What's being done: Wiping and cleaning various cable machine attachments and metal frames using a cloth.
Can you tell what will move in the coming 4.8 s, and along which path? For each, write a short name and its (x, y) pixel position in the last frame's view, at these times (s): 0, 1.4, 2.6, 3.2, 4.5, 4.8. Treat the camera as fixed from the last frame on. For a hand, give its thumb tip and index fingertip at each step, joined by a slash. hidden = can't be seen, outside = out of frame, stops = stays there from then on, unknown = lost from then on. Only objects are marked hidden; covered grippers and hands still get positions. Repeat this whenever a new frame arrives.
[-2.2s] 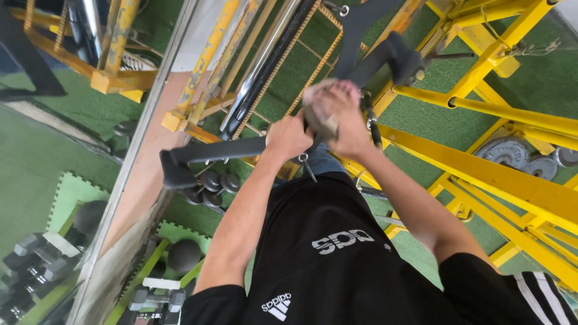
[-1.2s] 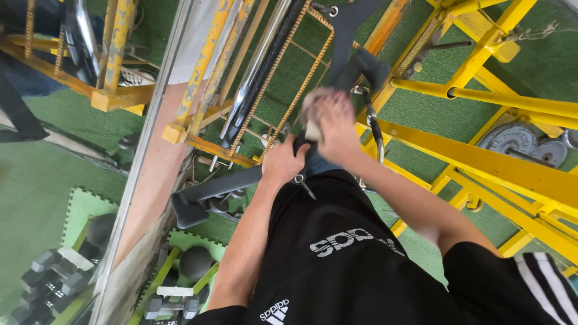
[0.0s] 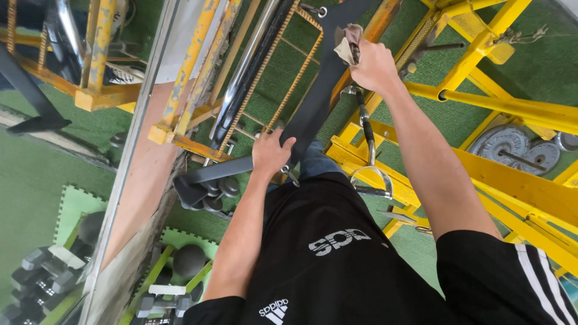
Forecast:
beige and pink cleaning cloth: (349, 44) (368, 58) (376, 70) (386, 35) (312, 131) (290, 122)
dark grey wide-grip pulldown attachment: (285, 150) (286, 140) (295, 143) (288, 148) (274, 154) (265, 140)
left hand: (293, 139)/(280, 129) (336, 98)/(334, 70) (337, 99)/(326, 70) (337, 99)/(326, 71) (261, 168)/(255, 150) (264, 153)/(257, 142)
right hand: (360, 66)/(361, 56) (366, 63)/(367, 74) (375, 65)/(368, 79) (400, 26)/(397, 30) (295, 126)/(298, 119) (292, 122)/(281, 100)

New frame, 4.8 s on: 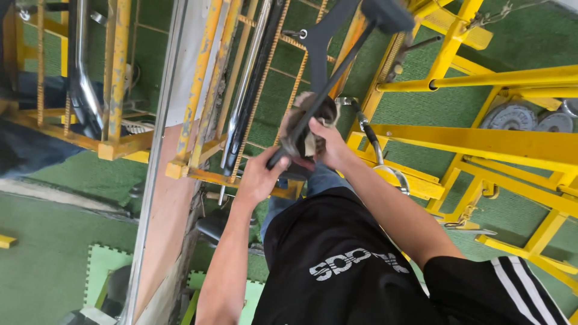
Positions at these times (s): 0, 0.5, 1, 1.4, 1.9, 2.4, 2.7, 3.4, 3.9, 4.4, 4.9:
beige and pink cleaning cloth: (310, 122) (334, 70) (319, 36) (317, 38) (322, 35) (328, 32) (333, 20) (421, 124) (421, 169) (413, 170) (389, 157)
dark grey wide-grip pulldown attachment: (289, 144) (308, 60) (296, 29) (295, 33) (301, 28) (300, 26) (298, 18) (339, 5) stops
chrome bar with D-handles: (363, 121) (363, 121) (363, 121) (363, 121) (363, 121) (363, 121) (363, 121) (363, 121) (386, 116) (391, 109) (394, 113)
left hand: (289, 158)/(280, 150) (304, 96)/(309, 97) (298, 70)/(301, 70) (296, 73)/(296, 72) (300, 70)/(297, 67) (304, 75)/(295, 65) (302, 91)/(289, 69) (359, 146)/(361, 122) (389, 170)/(396, 152) (388, 167)/(389, 152) (385, 129)/(373, 124)
right hand: (312, 121)/(297, 104) (319, 47)/(322, 32) (303, 12)/(308, 11) (303, 18)/(308, 21) (307, 12)/(311, 13) (309, 14)/(318, 19) (314, 27)/(320, 23) (404, 130)/(409, 126) (410, 159)/(434, 166) (409, 159)/(409, 159) (404, 143)/(402, 145)

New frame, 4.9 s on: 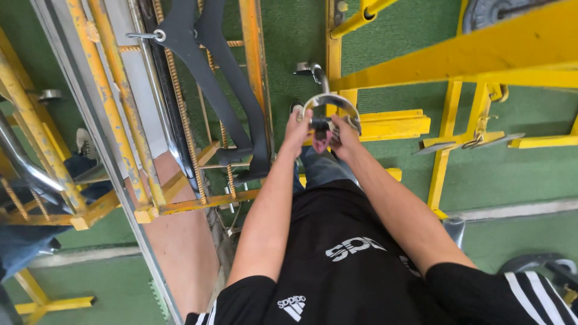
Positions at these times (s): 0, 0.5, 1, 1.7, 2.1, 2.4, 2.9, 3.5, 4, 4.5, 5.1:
beige and pink cleaning cloth: (325, 135) (353, 109) (336, 91) (343, 79) (346, 63) (327, 71) (265, 108) (245, 139) (229, 146) (234, 136) (223, 176)
chrome bar with D-handles: (323, 88) (329, 64) (339, 51) (350, 12) outside (276, 8) (153, 88) (152, 122) (168, 116) (177, 106) (166, 101)
left hand: (309, 111)/(301, 109) (303, 103)/(298, 100) (308, 113)/(299, 110) (317, 99)/(314, 90) (307, 126)/(298, 108) (293, 148)/(287, 129) (241, 182)/(239, 173) (220, 205)/(220, 191) (205, 201)/(205, 184) (207, 189)/(208, 178) (215, 177)/(210, 170)
right hand: (334, 117)/(333, 119) (347, 88)/(346, 98) (332, 75)/(331, 85) (336, 68)/(338, 75) (338, 58)/(338, 67) (312, 75)/(310, 72) (247, 121)/(247, 118) (233, 150)/(234, 151) (218, 154)/(215, 150) (218, 145)/(218, 145) (225, 186)/(208, 169)

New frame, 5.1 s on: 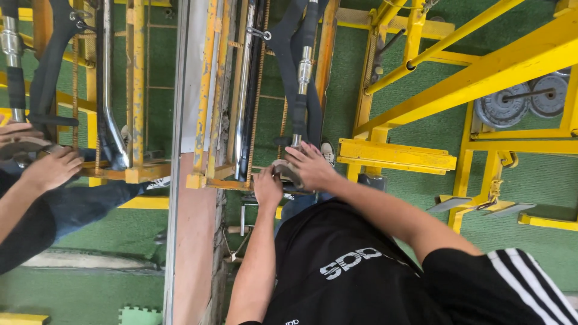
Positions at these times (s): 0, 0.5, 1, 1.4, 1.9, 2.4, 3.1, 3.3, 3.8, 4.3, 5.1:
beige and pink cleaning cloth: (294, 168) (308, 129) (306, 126) (312, 126) (315, 86) (326, 136) (328, 143) (326, 151) (322, 165) (314, 167) (329, 155)
chrome bar with D-handles: (305, 70) (314, 84) (321, 78) (319, 78) (319, 64) (333, 52) (338, 102) (336, 109) (330, 114) (327, 116) (320, 121)
left hand: (277, 173)/(272, 166) (292, 184)/(282, 173) (310, 180)/(297, 165) (310, 180)/(301, 164) (311, 173)/(301, 159) (307, 164)/(299, 145) (293, 163)/(292, 150) (294, 156)/(292, 150) (299, 161)/(299, 152) (301, 170)/(298, 153) (308, 173)/(306, 152)
right hand: (294, 178)/(282, 159) (308, 151)/(290, 129) (312, 136)/(296, 128) (306, 151)/(299, 135) (308, 101)/(304, 89) (321, 158)/(306, 146) (317, 164)/(306, 149) (308, 169)/(300, 153) (321, 184)/(314, 168) (329, 177)/(317, 169) (324, 173)/(320, 153)

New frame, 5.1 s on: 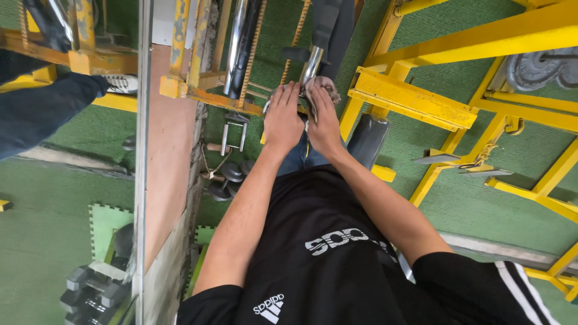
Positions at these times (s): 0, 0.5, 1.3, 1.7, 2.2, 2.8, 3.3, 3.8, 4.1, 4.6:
beige and pink cleaning cloth: (322, 92) (345, 63) (324, 27) outside outside outside outside outside (336, 2) outside
chrome bar with D-handles: (319, 43) outside outside outside outside outside outside (300, 42) (292, 54) (294, 48)
left hand: (293, 111)/(295, 84) (298, 83)/(296, 60) (293, 66)/(298, 64) outside outside outside outside (318, 24)/(310, 44) (318, 32)/(306, 46) (317, 30)/(305, 42)
right hand: (311, 113)/(312, 88) (355, 65)/(348, 59) (307, 43)/(319, 33) outside outside outside outside outside outside outside

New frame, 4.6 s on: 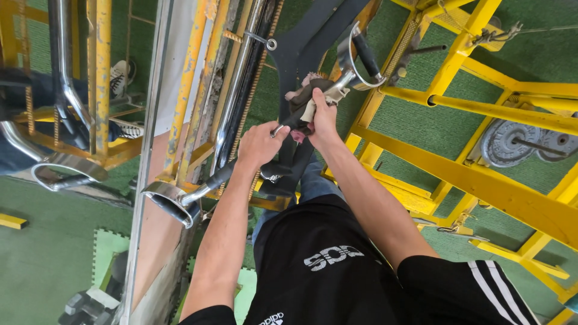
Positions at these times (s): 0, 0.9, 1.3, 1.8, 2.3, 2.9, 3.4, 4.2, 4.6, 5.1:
beige and pink cleaning cloth: (308, 99) (317, 115) (321, 109) (321, 105) (343, 51) (352, 85) (365, 73) (351, 120) (315, 135) (282, 145)
chrome bar with D-handles: (269, 137) (272, 157) (265, 157) (264, 155) (266, 154) (266, 155) (264, 153) (266, 153) (270, 150) (254, 155)
left hand: (287, 129)/(279, 133) (295, 145)/(293, 123) (299, 149)/(299, 126) (303, 137)/(300, 113) (328, 121)/(309, 122) (330, 117)/(307, 123) (330, 116)/(306, 123) (331, 116)/(308, 119) (306, 127)/(297, 109) (228, 167)/(218, 172)
right hand: (317, 89)/(312, 98) (322, 99)/(323, 102) (313, 126)/(328, 103) (324, 121)/(319, 99) (336, 72)/(332, 59) (349, 90)/(346, 93) (371, 69)/(362, 79) (358, 106)/(350, 115) (314, 117)/(312, 116) (282, 131)/(275, 130)

